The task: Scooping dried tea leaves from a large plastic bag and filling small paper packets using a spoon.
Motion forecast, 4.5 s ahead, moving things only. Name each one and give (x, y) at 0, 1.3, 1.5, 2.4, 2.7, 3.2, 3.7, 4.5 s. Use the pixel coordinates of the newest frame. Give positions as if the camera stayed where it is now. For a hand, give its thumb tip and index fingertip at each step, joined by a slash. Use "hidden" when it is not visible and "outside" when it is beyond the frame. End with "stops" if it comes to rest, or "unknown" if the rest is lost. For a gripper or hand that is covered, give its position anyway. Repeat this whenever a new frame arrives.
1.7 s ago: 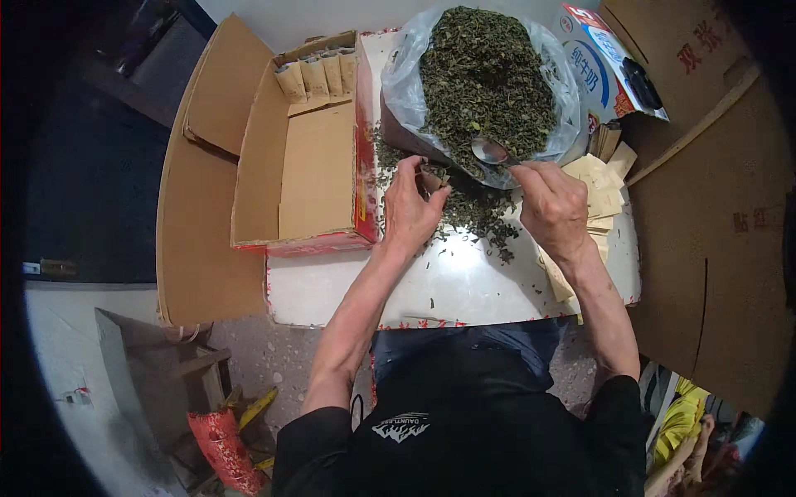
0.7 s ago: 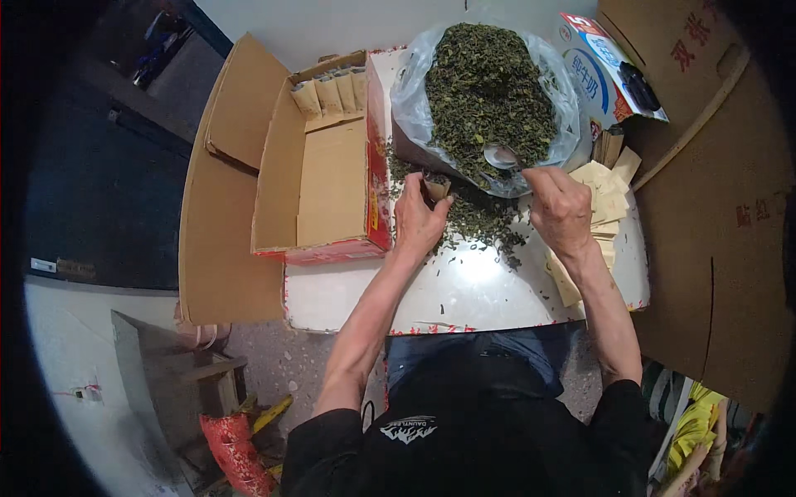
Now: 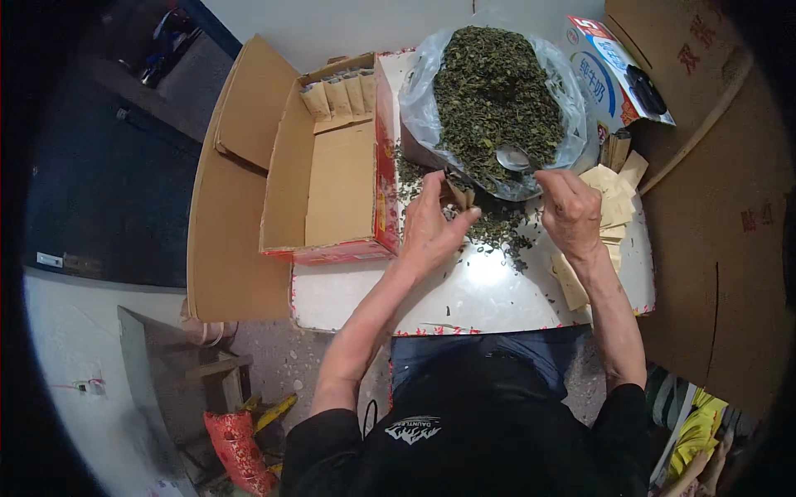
metal spoon: (524, 164) (520, 158) (516, 157) (515, 147) (525, 147) (556, 148) (551, 155) (554, 135)
small brown paper packet: (458, 196) (310, 110) (308, 107) (313, 99) (326, 103) stops
small brown paper packet: hidden hidden hidden hidden hidden (569, 269) (572, 279) (503, 238)
left hand: (469, 212)/(450, 178) (327, 123)/(310, 127) (333, 114)/(313, 120) (327, 106)/(311, 113) (355, 82)/(346, 74) (546, 279)/(567, 253) (557, 277)/(572, 264) (502, 263)/(498, 220)
right hand: (550, 187)/(540, 176) (549, 181)/(540, 169) (548, 180)/(540, 169) (543, 170)/(536, 160) (545, 162)/(544, 154) (578, 156)/(574, 147) (573, 165)/(569, 155) (573, 154)/(567, 146)

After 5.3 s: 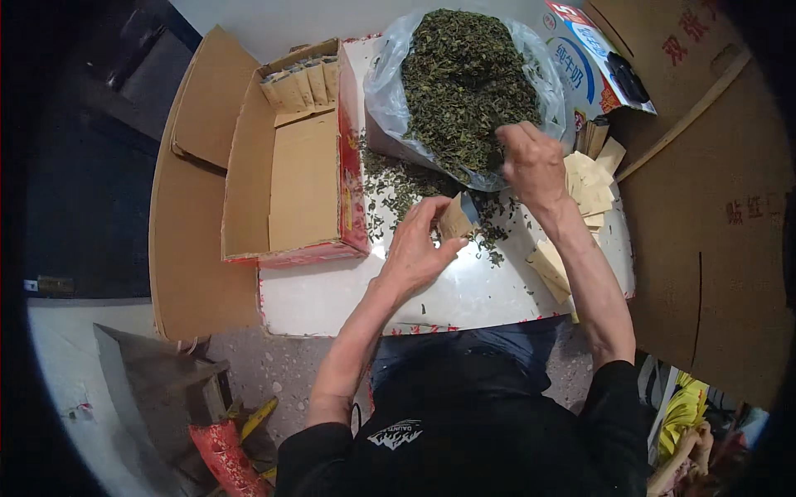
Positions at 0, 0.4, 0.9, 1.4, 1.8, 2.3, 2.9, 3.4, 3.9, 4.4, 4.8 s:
metal spoon: (500, 129) (499, 133) (505, 141) (495, 167) (484, 178) (469, 183) (503, 149) (490, 135) stops
small brown paper packet: (456, 219) (449, 203) (445, 189) (442, 187) (440, 191) (443, 195) (442, 194) (442, 195) (441, 199) stops
left hand: (460, 244)/(448, 203) (453, 226)/(438, 188) (448, 210)/(433, 176) (447, 207)/(430, 174) (447, 209)/(428, 175) (451, 214)/(431, 182) (450, 213)/(430, 184) (447, 215)/(430, 184) stops
right hand: (513, 143)/(501, 133) (513, 132)/(508, 125) (529, 145)/(521, 140) (520, 177)/(513, 173) (515, 187)/(502, 180) (495, 212)/(485, 201) (532, 178)/(518, 164) (510, 150)/(500, 142) (499, 142)/(492, 135) (495, 135)/(490, 129) (500, 135)/(495, 129)

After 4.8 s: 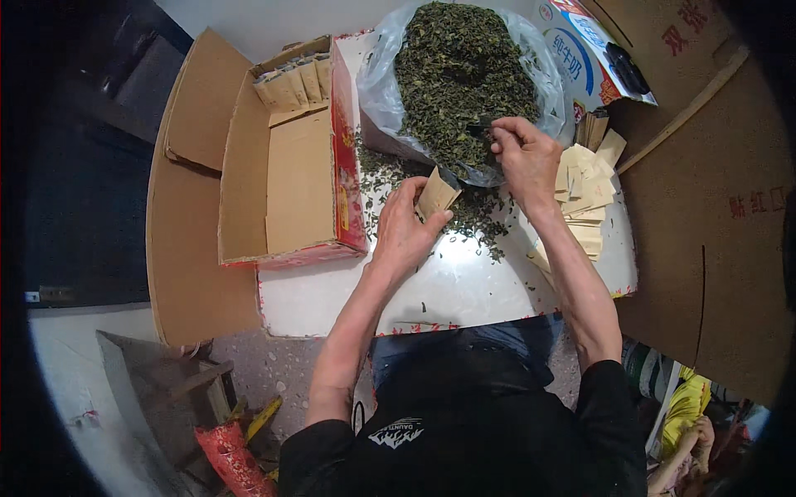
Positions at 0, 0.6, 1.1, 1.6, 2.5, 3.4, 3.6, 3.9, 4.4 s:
metal spoon: (481, 128) (493, 140) (491, 171) (480, 179) (469, 178) (459, 189) (453, 190) (472, 164) (493, 150)
small brown paper packet: (437, 195) (436, 189) (437, 190) (441, 191) (438, 195) (438, 200) (434, 200) (437, 196) (291, 109)
left hand: (443, 214)/(425, 184) (444, 209)/(425, 177) (445, 209)/(425, 177) (447, 211)/(428, 178) (446, 213)/(427, 183) (444, 215)/(423, 184) (441, 215)/(420, 184) (442, 218)/(417, 180) (319, 132)/(298, 109)
right hand: (498, 128)/(492, 122) (517, 144)/(511, 137) (518, 179)/(510, 174) (517, 194)/(500, 185) (504, 210)/(493, 193) (493, 220)/(479, 203) (489, 222)/(476, 205) (523, 194)/(506, 182) (541, 178)/(527, 167)

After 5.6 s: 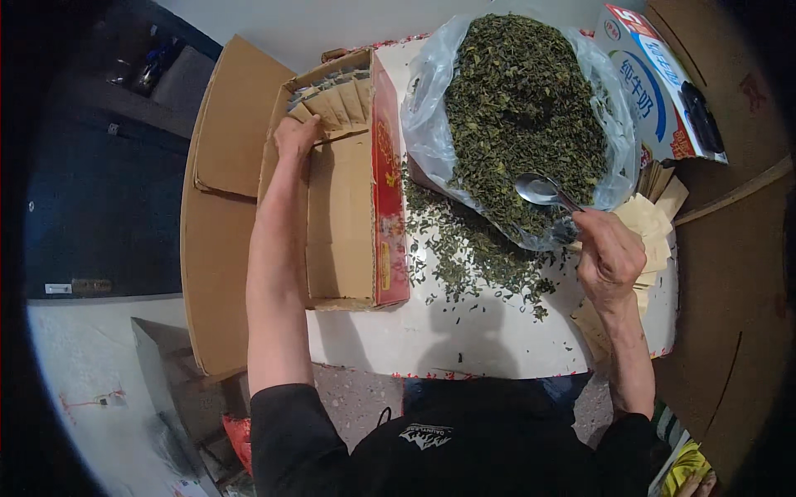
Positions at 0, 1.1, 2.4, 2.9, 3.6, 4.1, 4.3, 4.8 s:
metal spoon: (551, 195) (552, 186) (587, 211) (555, 235) (554, 235) (561, 231) (582, 218) (601, 176)
left hand: (319, 119)/(300, 127) (317, 359)/(495, 291) (561, 321)/(563, 303) (609, 261)/(614, 227) (616, 250)/(616, 218) (608, 265)/(608, 234) (600, 271)/(600, 238) (561, 295)/(562, 249)
right hand: (591, 230)/(580, 215) (592, 217)/(584, 206) (609, 234)/(608, 226) (578, 258)/(575, 251) (583, 262)/(576, 249) (591, 259)/(585, 243) (613, 247)/(607, 233) (622, 206)/(613, 190)

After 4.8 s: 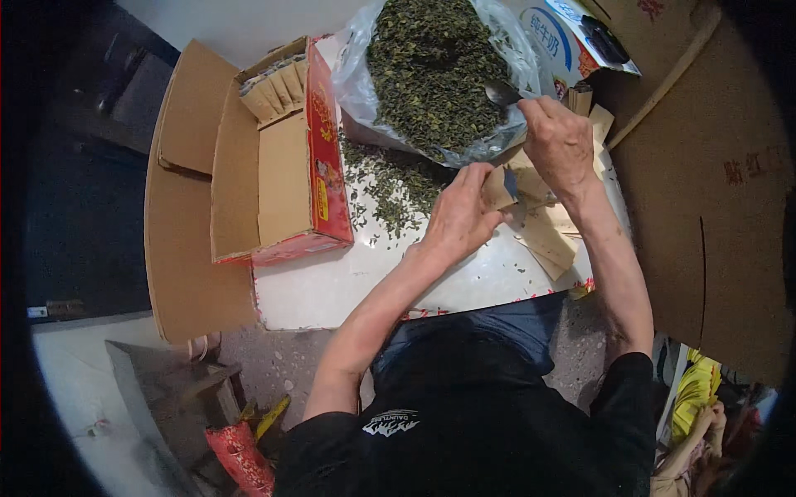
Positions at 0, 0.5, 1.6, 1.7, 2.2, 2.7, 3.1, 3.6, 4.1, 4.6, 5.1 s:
metal spoon: (509, 97) (483, 93) (469, 115) (470, 129) (459, 150) (448, 158) (476, 138) (476, 138) (465, 134) (471, 134) (473, 134)
small brown paper packet: (499, 189) (450, 184) (425, 165) (425, 165) (427, 167) (429, 170) (429, 171) (431, 165) (440, 161) (439, 165) (433, 169)
left hand: (500, 217)/(490, 172) (466, 213)/(440, 171) (440, 188)/(412, 153) (441, 189)/(412, 154) (442, 189)/(413, 156) (444, 191)/(416, 158) (443, 194)/(415, 162) (445, 187)/(408, 131) (454, 185)/(422, 123) (454, 192)/(419, 128) (449, 193)/(415, 158)
right hand: (536, 120)/(522, 107) (505, 120)/(489, 107) (496, 120)/(487, 114) (498, 131)/(489, 124) (492, 159)/(479, 154) (482, 186)/(467, 173) (512, 164)/(495, 152) (506, 149)/(495, 144) (485, 136)/(479, 131) (490, 135)/(483, 131) (497, 130)/(490, 125)

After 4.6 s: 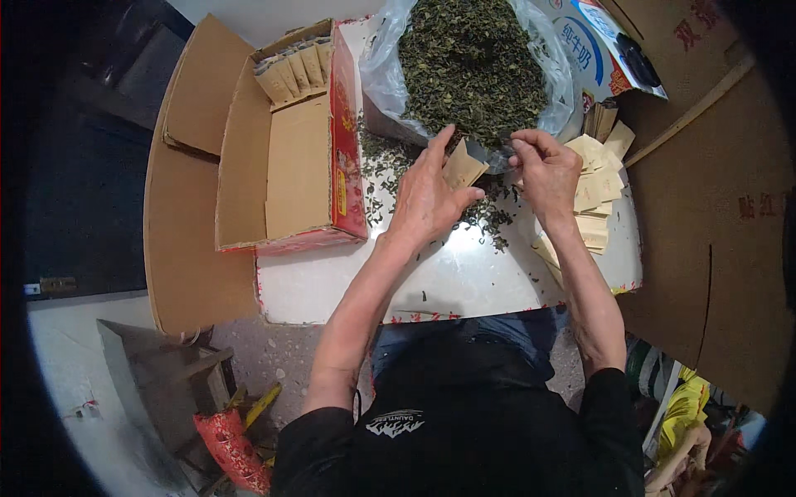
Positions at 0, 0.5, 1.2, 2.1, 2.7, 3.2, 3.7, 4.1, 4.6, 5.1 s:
metal spoon: (498, 138) (501, 139) (501, 147) (479, 160) (479, 151) (470, 164) (472, 163) (477, 164) (494, 150) (501, 144)
small brown paper packet: (463, 166) (456, 170) hidden (449, 170) (447, 173) (444, 176) (442, 173) (438, 177) (435, 173) (286, 83)
left hand: (475, 195)/(446, 126) (470, 196)/(438, 157) unknown
right hand: (517, 142)/(511, 136) (525, 138)/(519, 132) (529, 151)/(521, 146) (514, 184)/(496, 171) (515, 187)/(498, 171) (513, 191)/(495, 178) (511, 194)/(493, 181) (511, 198)/(497, 181) (539, 183)/(524, 170) (547, 178)/(532, 162)

